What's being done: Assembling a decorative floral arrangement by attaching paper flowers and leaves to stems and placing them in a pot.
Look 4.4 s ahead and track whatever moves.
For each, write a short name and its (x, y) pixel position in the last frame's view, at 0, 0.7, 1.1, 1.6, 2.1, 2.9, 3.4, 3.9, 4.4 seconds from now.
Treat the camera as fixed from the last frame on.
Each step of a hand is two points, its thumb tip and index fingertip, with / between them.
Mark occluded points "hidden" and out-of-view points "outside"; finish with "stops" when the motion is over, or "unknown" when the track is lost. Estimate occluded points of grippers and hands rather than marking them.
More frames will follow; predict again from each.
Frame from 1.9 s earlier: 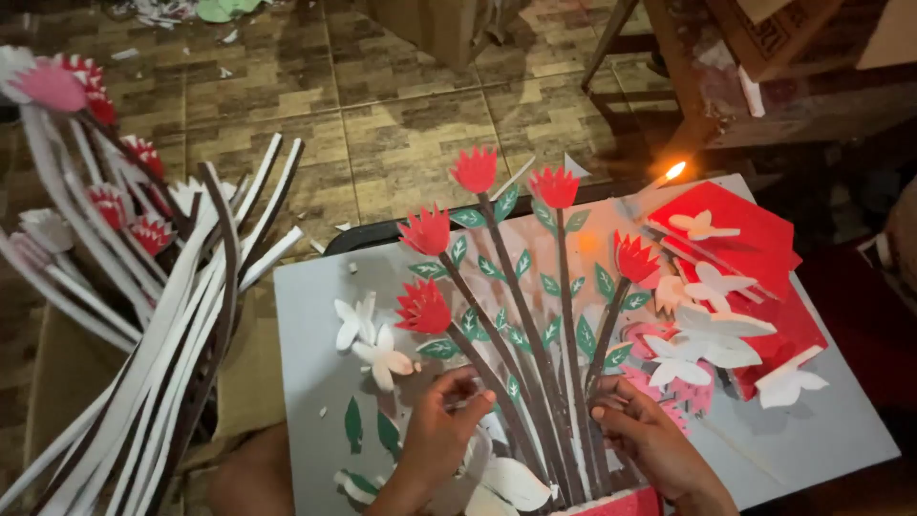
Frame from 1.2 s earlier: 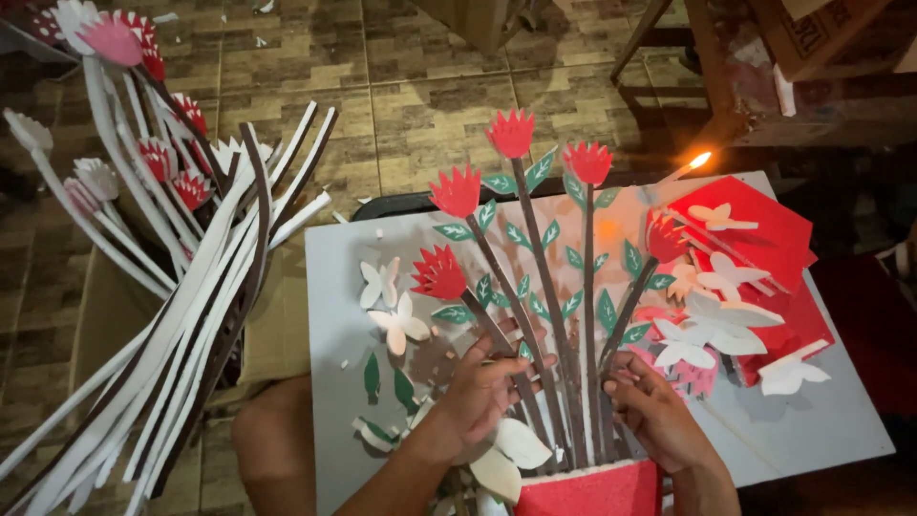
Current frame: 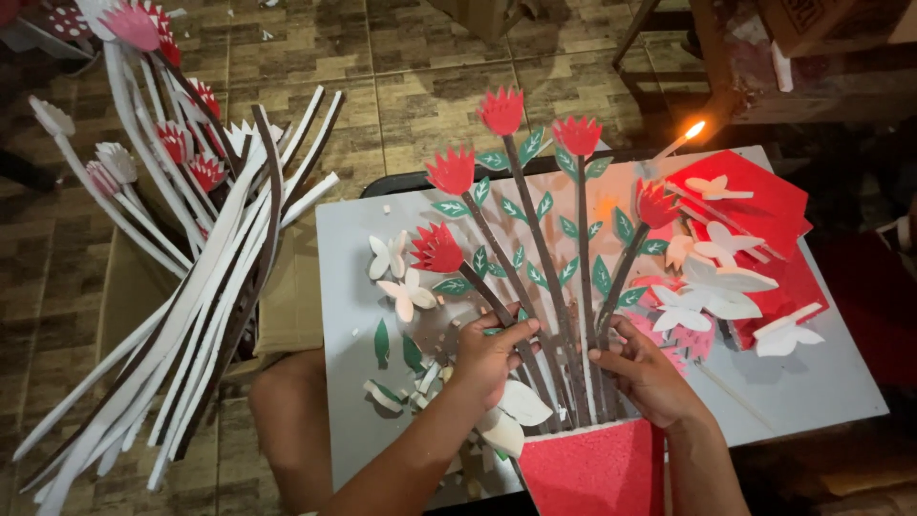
large white foam butterfly: (504, 413) (504, 413) (504, 413) (504, 413) (504, 413) (504, 413) (502, 402) (469, 406) (446, 379)
left hand: (530, 326)/(521, 310) (532, 326)/(523, 312) (533, 326)/(520, 311) (535, 321)/(518, 308) (520, 301)/(520, 305) (526, 313)/(515, 305) (517, 311)/(521, 299) (521, 316)/(519, 300) (525, 316)/(515, 300)
right hand: (598, 356)/(597, 324) (586, 358)/(587, 326) (585, 348)/(588, 330) (577, 347)/(588, 331) (574, 347)/(588, 323) (592, 347)/(604, 326) (502, 448)/(504, 410) (446, 481)/(457, 434) (711, 400)/(725, 379)

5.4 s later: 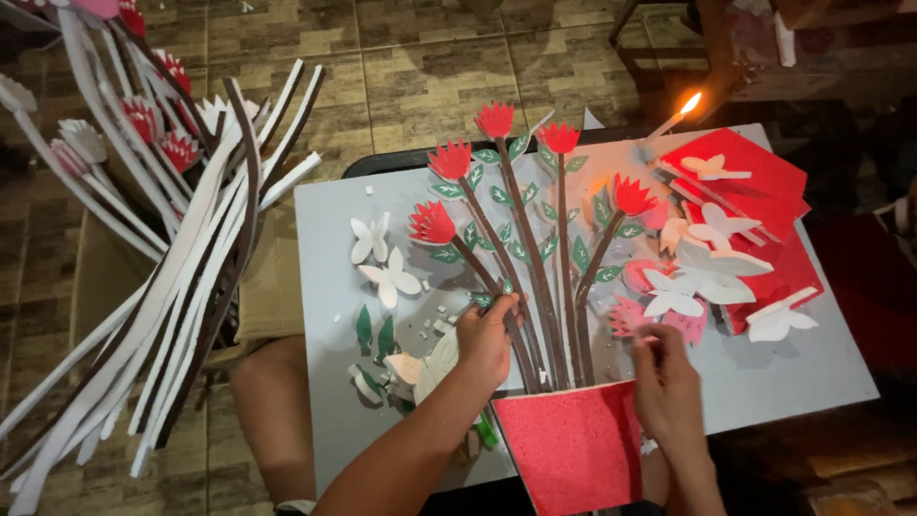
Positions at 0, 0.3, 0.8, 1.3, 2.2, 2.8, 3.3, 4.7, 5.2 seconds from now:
translucent glue stick: (640, 338) (568, 316) (572, 289) (512, 249) (553, 247) (533, 273) (528, 273) (719, 120) (716, 119)
right hand: (638, 348)/(638, 333) (574, 328)/(568, 305) (571, 308)/(573, 287) (508, 267)/(519, 262) (565, 257)/(556, 250) (536, 296)/(532, 285) (532, 293)/(527, 285) (733, 143)/(737, 128) (729, 139)/(732, 124)

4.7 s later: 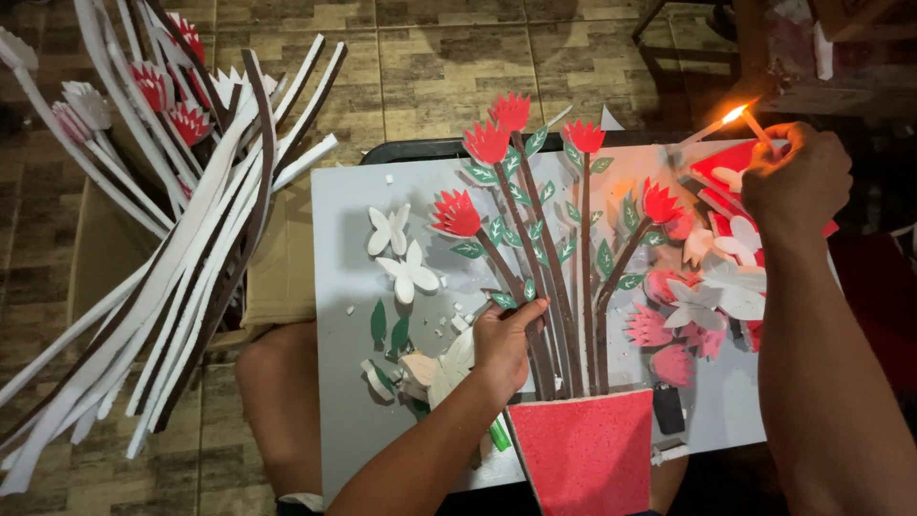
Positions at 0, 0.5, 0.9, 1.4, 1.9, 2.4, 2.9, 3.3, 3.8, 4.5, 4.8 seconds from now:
red paper flower arrangement in a red pot: (559, 290) (559, 290) (553, 286) (562, 289) (563, 282) (552, 271) (547, 268) (546, 268) (549, 269) stops
translucent glue stick: (758, 132) (756, 131) (749, 132) (748, 136) (634, 216) (548, 259) (539, 263) (539, 266) (577, 250) (577, 276) (577, 278)
left hand: (538, 304)/(532, 297) (539, 305)/(533, 298) (534, 305)/(527, 297) (536, 307)/(530, 293) (542, 300)/(536, 290) (547, 283)/(527, 288) (542, 283)/(523, 281) (541, 282)/(523, 281) (540, 283)/(523, 279) (532, 276)/(524, 298) (531, 276)/(523, 298)
right hand: (771, 157)/(775, 142) (767, 153)/(772, 138) (756, 163)/(766, 139) (754, 163)/(761, 141) (637, 225)/(626, 213) (559, 260)/(558, 258) (552, 260)/(549, 255) (550, 265)/(551, 261) (579, 271)/(578, 259) (552, 292)/(550, 278) (554, 298)/(548, 283)

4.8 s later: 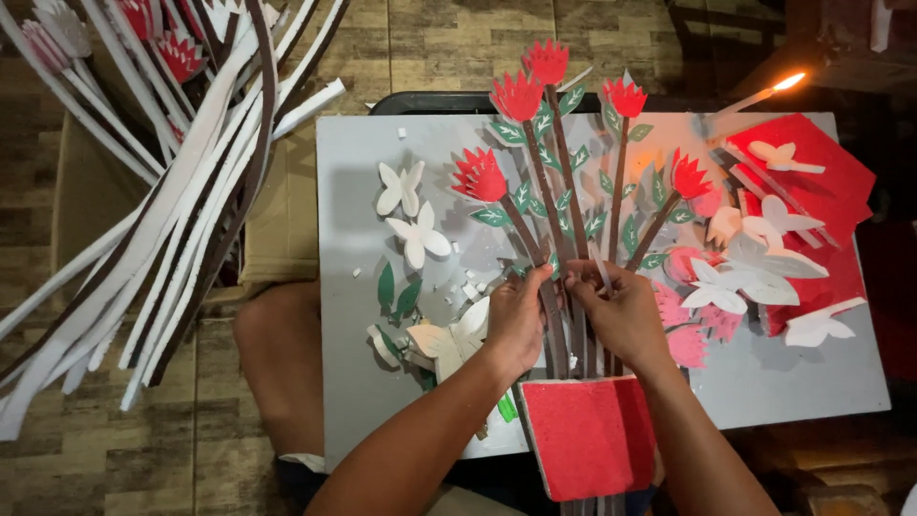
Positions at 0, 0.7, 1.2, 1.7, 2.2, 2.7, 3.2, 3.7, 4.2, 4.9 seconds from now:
left hand: (552, 263)/(541, 286) (556, 265)/(547, 269) (562, 267)/(554, 268) (566, 264)/(557, 269) (566, 265)/(554, 269) (572, 263)/(554, 271) (578, 266)/(554, 271) (560, 265)/(548, 270) (560, 262)/(551, 267) (571, 264)/(554, 267)

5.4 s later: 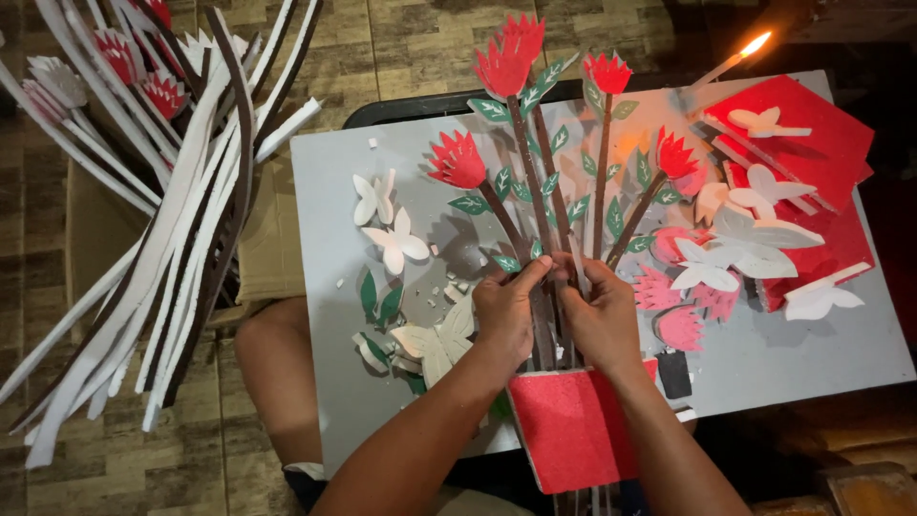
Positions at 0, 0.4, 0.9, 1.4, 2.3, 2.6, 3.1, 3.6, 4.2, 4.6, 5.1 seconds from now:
translucent glue stick: (577, 265) (635, 272) (634, 282) (631, 281) (659, 299) (745, 340) (751, 344) (759, 365) stops
left hand: (555, 256)/(536, 264) (549, 256)/(536, 262) (548, 261)/(534, 264) (543, 263)/(527, 263) (538, 257)/(525, 262) (533, 260)/(527, 265) (535, 264)/(533, 266) (543, 263)/(528, 264) (520, 247)/(529, 267) (511, 251)/(521, 264) (515, 258)/(519, 275)
right hand: (566, 296)/(553, 266) (607, 283)/(609, 270) (584, 291)/(615, 300) (581, 296)/(617, 298) (644, 282)/(650, 291) (756, 351)/(768, 345) (752, 358)/(767, 348) (562, 291)/(555, 266) (558, 289)/(550, 256) (551, 287)/(549, 259) (543, 281)/(550, 266)

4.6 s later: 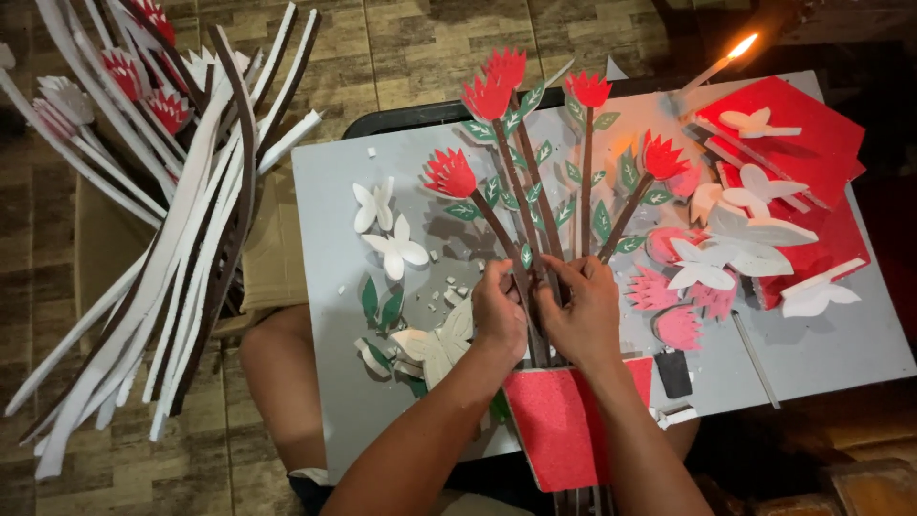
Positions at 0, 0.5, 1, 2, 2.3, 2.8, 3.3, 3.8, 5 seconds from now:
left hand: (504, 254)/(514, 267) (507, 261)/(512, 277) (507, 263)/(511, 279) (502, 267)/(518, 269) (499, 266)/(518, 269) (512, 291)/(466, 267) (497, 262)/(515, 248) (498, 234)/(540, 221) (493, 186)/(497, 194)
right hand: (544, 288)/(541, 261) (536, 283)/(542, 267) (559, 278)/(576, 261) (549, 292)/(565, 289) (536, 297)/(556, 303) (535, 296)/(552, 304) (541, 274)/(549, 259) (550, 260)/(543, 250) (548, 256)/(547, 244)

